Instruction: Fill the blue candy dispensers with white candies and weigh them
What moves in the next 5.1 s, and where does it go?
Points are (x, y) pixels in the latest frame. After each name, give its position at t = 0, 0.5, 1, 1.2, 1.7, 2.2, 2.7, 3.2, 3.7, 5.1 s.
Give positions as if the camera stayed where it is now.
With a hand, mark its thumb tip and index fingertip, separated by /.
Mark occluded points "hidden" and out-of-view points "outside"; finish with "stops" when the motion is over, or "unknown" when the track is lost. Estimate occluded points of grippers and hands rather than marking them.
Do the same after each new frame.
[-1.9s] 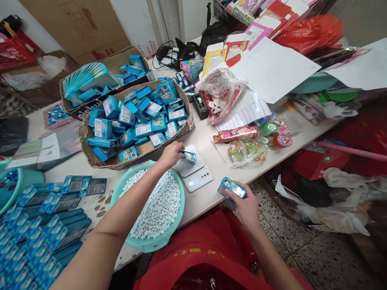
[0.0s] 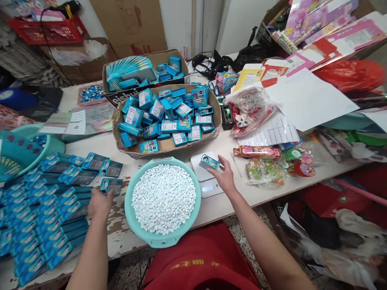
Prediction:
blue candy dispenser: (130, 177) (111, 187) stops
blue candy dispenser: (134, 117) (134, 117) (134, 117) (134, 117) (142, 123) (155, 151) (222, 208) (251, 214) (250, 212) (255, 217)
right hand: (210, 168)/(218, 157) (238, 204)/(240, 201) (242, 205)/(243, 202) (249, 207)/(249, 205) (242, 203)/(241, 202) (221, 198)/(222, 188) (218, 208)/(224, 199) (247, 210)/(254, 207) (245, 208)/(250, 204) (250, 213)/(255, 210)

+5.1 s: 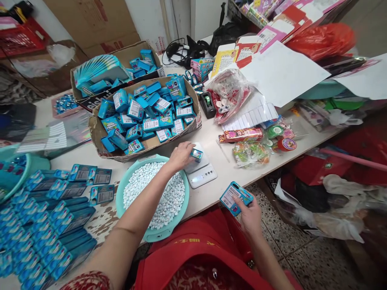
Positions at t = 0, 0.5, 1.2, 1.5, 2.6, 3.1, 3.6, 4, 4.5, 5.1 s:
blue candy dispenser: (196, 155) (196, 155) (196, 155) (196, 155) (136, 159) (94, 215) (88, 219) stops
blue candy dispenser: (236, 198) (227, 191) (233, 192) (237, 192) (227, 197) (193, 196) (181, 202) (161, 198) (148, 203) (149, 201)
left hand: (190, 158)/(192, 148) (158, 184)/(158, 183) (184, 151)/(190, 152) (186, 148)/(191, 148) (141, 166)/(133, 163) (100, 212)/(84, 216) (153, 178)/(152, 175) (145, 176)/(147, 179) (127, 181)/(129, 183) (132, 173)/(134, 177)
right hand: (234, 195)/(241, 192) (228, 188)/(234, 185) (231, 189)/(237, 187) (234, 190)/(240, 188) (227, 193)/(234, 189) (201, 195)/(207, 185) (187, 197)/(195, 187) (163, 198)/(168, 188) (151, 203)/(150, 194) (151, 200)/(152, 190)

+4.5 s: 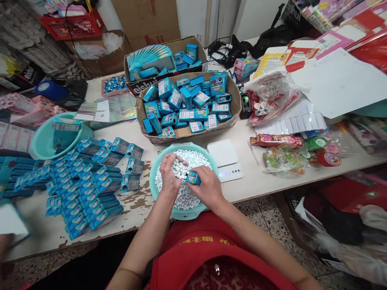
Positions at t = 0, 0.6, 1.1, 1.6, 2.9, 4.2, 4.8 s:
blue candy dispenser: (193, 178) (196, 176) (196, 173) (199, 170) (205, 177) (199, 177) (196, 175)
left hand: (176, 155)/(174, 158) (183, 148)/(181, 154) (184, 148)/(183, 155) (187, 151)/(186, 155) (183, 157)/(182, 162) (187, 150)/(186, 161) (179, 146)/(182, 156)
right hand: (188, 181)/(189, 173) (190, 178)/(192, 170) (190, 177)/(193, 167) (193, 177)/(195, 167) (202, 181)/(204, 173) (196, 181)/(195, 174) (192, 177)/(193, 168)

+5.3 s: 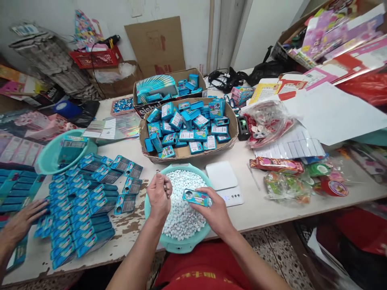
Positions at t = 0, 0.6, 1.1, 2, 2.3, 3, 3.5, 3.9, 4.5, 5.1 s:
blue candy dispenser: (197, 198) (224, 172) stops
blue candy dispenser: (169, 139) (169, 135) (176, 160) (210, 226) (188, 211) (189, 202) (198, 197) (198, 199) (191, 200) (198, 215)
left hand: (168, 175)/(171, 184) (176, 142)/(178, 136) (171, 164)/(174, 155) (187, 186)/(183, 189) (175, 181)/(175, 183) (178, 172)/(175, 174) (186, 170)/(184, 177) (188, 172)/(186, 179) (186, 173)/(188, 179) (198, 180)/(197, 181)
right hand: (192, 203)/(194, 192) (223, 172)/(226, 168) (185, 179)/(205, 151) (202, 226)/(209, 214) (189, 208)/(190, 200) (184, 202)/(187, 193) (188, 200)/(192, 189) (188, 199)/(192, 191) (185, 202)/(191, 194) (191, 218)/(199, 208)

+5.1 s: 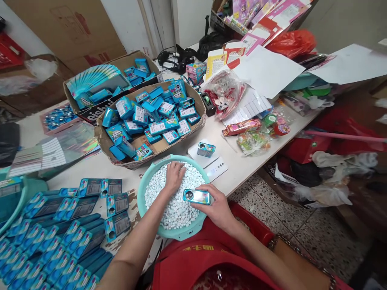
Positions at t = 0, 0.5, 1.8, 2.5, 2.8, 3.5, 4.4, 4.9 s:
blue candy dispenser: (206, 150) (206, 150) (206, 150) (206, 150) (206, 150) (206, 150) (120, 187) (129, 187)
blue candy dispenser: (197, 197) (196, 192) (186, 187) (235, 194) (241, 194) (242, 201) (206, 152) (206, 152)
left hand: (184, 167)/(184, 168) (169, 169)/(170, 175) (159, 162)/(162, 168) (195, 148)/(198, 149) (199, 143)/(204, 143) (190, 154)/(188, 154) (126, 186)/(112, 186) (131, 186)/(117, 187)
right hand: (191, 203)/(195, 191) (191, 199)/(194, 189) (181, 195)/(186, 183) (233, 196)/(237, 189) (241, 196)/(243, 190) (241, 202)/(243, 195) (204, 153)/(210, 146) (241, 186)/(243, 184)

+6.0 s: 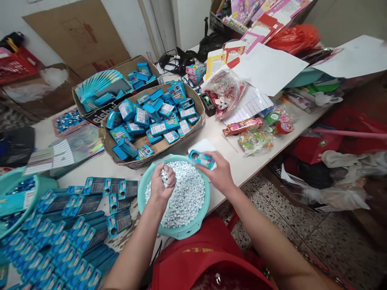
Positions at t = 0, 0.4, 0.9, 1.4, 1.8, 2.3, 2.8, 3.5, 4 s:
blue candy dispenser: (202, 160) (189, 183) (205, 165) (204, 148) stops
blue candy dispenser: (158, 129) (158, 129) (158, 129) (158, 125) (153, 142) (166, 176) (175, 175) (208, 209) (211, 197)
left hand: (167, 163)/(166, 172) (168, 160)/(171, 171) (168, 167)/(167, 168) (163, 137)/(161, 123) (154, 145)/(150, 140) (167, 179)/(163, 173) (171, 176)/(168, 168) (178, 177)/(177, 172) (179, 177)/(178, 179)
right hand: (197, 165)/(200, 155) (186, 186)/(184, 176) (200, 169)/(203, 160) (200, 150)/(205, 143) (211, 159)/(214, 151) (206, 147)/(206, 150) (207, 164)/(204, 156) (211, 217)/(211, 204) (205, 196)/(211, 188)

